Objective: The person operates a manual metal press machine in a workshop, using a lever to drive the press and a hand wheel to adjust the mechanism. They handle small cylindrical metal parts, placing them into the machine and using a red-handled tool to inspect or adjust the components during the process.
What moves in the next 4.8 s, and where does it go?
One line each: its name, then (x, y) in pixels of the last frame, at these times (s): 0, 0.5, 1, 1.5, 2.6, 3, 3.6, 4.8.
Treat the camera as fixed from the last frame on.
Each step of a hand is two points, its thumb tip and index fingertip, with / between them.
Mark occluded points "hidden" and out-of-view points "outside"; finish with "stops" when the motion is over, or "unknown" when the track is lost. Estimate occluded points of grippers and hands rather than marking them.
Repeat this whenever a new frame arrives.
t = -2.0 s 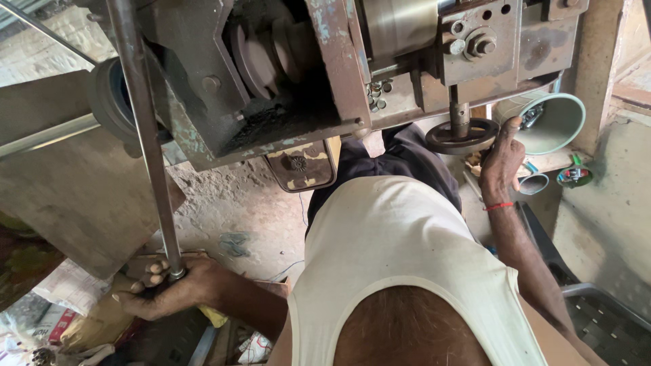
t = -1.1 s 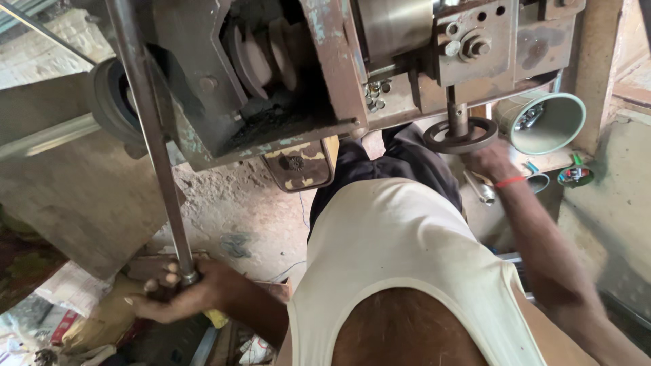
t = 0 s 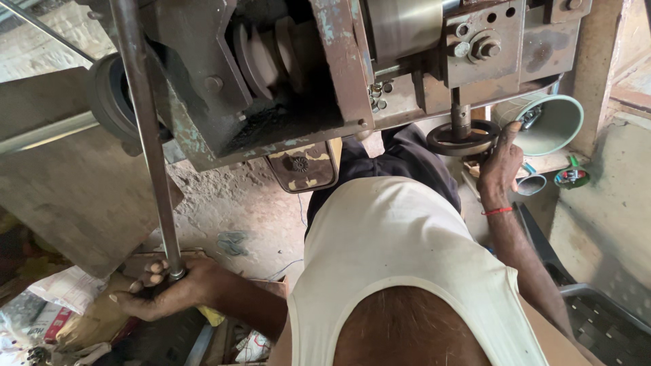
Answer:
long steel lever with red joint: (152, 137) (149, 137) (146, 134) (157, 136) (149, 134) (147, 130) stops
left hand: (150, 272)/(119, 289) (158, 266)/(126, 295) (158, 256)/(122, 297) (161, 271)/(131, 286) (159, 261)/(122, 298) (156, 256)/(122, 292) (145, 283)/(117, 291) (122, 305)/(121, 284)
right hand: (518, 124)/(480, 139) (523, 119)/(484, 137) (433, 145)/(435, 142) (451, 150)/(446, 142) (518, 122)/(480, 133) (525, 118)/(486, 140) (457, 145)/(452, 141) (449, 151)/(443, 152)

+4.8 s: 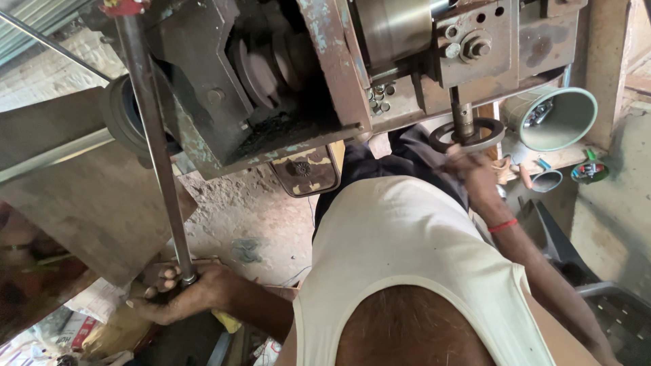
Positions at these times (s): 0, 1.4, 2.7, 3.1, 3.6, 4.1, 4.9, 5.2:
left hand: (143, 311)/(142, 291) (205, 270)/(149, 302) (171, 266)/(137, 306) (173, 265)/(143, 306) (171, 262)/(137, 305) (155, 297)/(140, 293) (172, 261)/(137, 299) (180, 262)/(139, 304)
right hand: (457, 152)/(451, 153) (493, 145)/(487, 142) (511, 125)/(478, 131) (532, 117)/(493, 135) (433, 151)/(437, 147) (451, 152)/(443, 145) (466, 147)/(457, 156) (525, 122)/(486, 133)

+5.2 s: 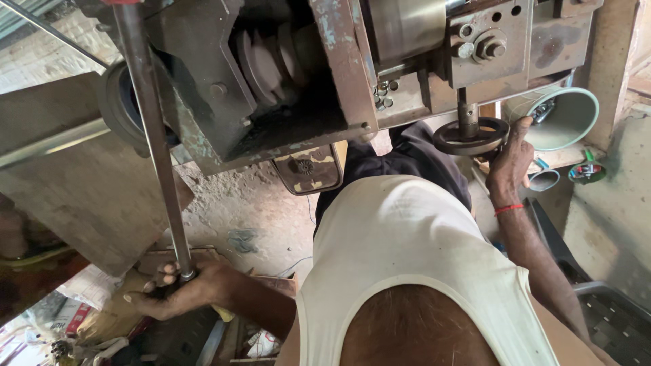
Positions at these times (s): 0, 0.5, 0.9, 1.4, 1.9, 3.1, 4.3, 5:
left hand: (178, 255)/(136, 298) (179, 255)/(143, 305) (138, 305)/(142, 287) (172, 268)/(141, 289) (169, 257)/(135, 298) (174, 250)/(131, 290) stops
right hand: (532, 120)/(490, 130) (530, 119)/(494, 141) (447, 138)/(450, 139) (465, 146)/(466, 132) (471, 133)/(470, 132) (464, 143)/(459, 154) (473, 138)/(470, 131) (534, 117)/(494, 135)

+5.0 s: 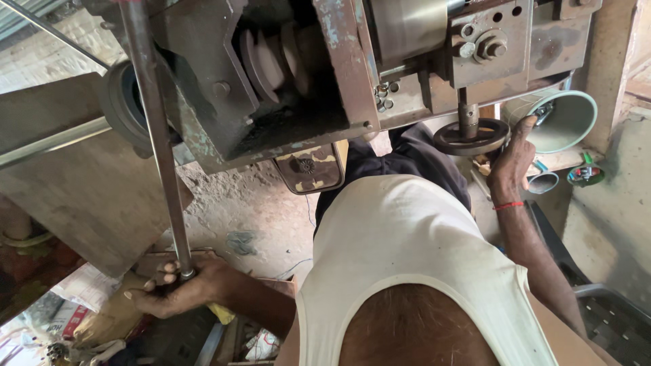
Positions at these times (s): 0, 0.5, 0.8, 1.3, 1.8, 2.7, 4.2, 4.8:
left hand: (177, 253)/(136, 293) (159, 286)/(136, 288) (155, 287)/(130, 292) (169, 258)/(137, 294) (176, 256)/(136, 294) (143, 301)/(134, 285) (169, 265)/(139, 287) (172, 253)/(136, 290)
right hand: (535, 120)/(495, 138) (469, 143)/(465, 164) (487, 144)/(478, 145) (460, 148)/(457, 141) (448, 152)/(448, 151) (517, 125)/(492, 148) (458, 156)/(450, 157) (538, 118)/(499, 128)

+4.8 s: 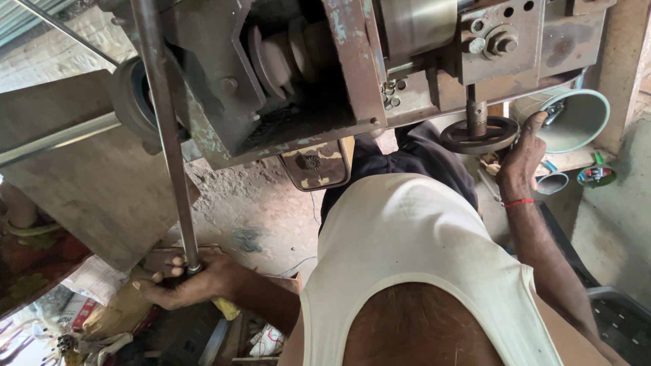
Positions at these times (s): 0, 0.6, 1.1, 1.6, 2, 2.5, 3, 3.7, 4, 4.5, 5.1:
long steel lever with red joint: (169, 133) (166, 135) (173, 136) (165, 134) (170, 133) (168, 132) (162, 133) (165, 136) (171, 144) (199, 162) (219, 188)
dark metal hand wheel: (479, 134) (476, 133) (476, 134) (474, 134) (478, 135) (480, 128) (471, 133) (470, 124) (463, 120) (460, 112) (454, 139)
left hand: (178, 247)/(143, 282) (163, 277)/(141, 279) (175, 272)/(152, 277) (169, 267)/(138, 280) (170, 267)/(142, 276) (149, 287)/(144, 275) (133, 285)/(144, 273) (142, 276)/(157, 264) (161, 272)/(172, 260) (229, 242)/(215, 228) (260, 230)/(241, 214)
right hand: (547, 115)/(507, 125) (456, 137)/(457, 139) (474, 145)/(469, 137) (484, 137)/(477, 128) (533, 125)/(499, 128) (547, 110)/(505, 126) (452, 141)/(453, 142) (447, 167)/(439, 166) (484, 142)/(470, 148) (442, 138)/(434, 129) (412, 210)/(413, 184)

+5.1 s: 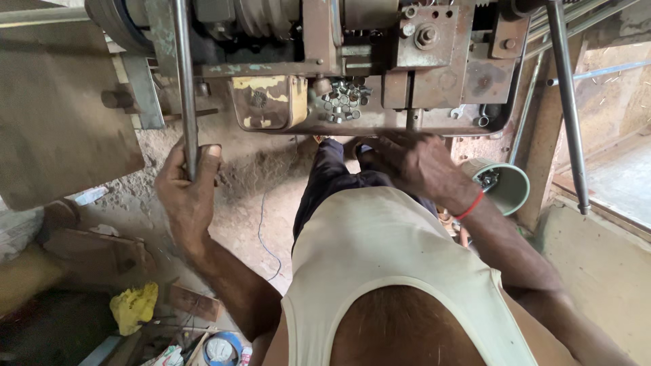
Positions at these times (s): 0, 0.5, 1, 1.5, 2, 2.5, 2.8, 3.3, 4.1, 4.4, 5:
long steel lever with red joint: (187, 91) (188, 107) (195, 114) (199, 114) (187, 81) (155, 54) (158, 77) (178, 85) (215, 73) (215, 76) (208, 68)
dark steel feed lever with round hub: (568, 104) (568, 104) (586, 85) (596, 77) (615, 69) outside outside outside outside stops
small metal ring: hidden hidden hidden hidden hidden hidden hidden hidden outside outside (585, 78)
left hand: (215, 152)/(199, 136) (213, 172)/(202, 147) (207, 166)/(202, 137) (204, 146)/(199, 134) (202, 143)/(198, 135) (173, 151)/(166, 145) (159, 170)/(177, 176) (197, 167)/(194, 160) (226, 135)/(215, 130) (225, 134)/(214, 129) (224, 145)/(217, 142)
right hand: (371, 172)/(374, 146) (359, 150)/(356, 121) (544, 95)/(563, 102) (557, 84)/(598, 75) (602, 65)/(620, 74) outside outside outside outside outside (615, 77)/(593, 97)

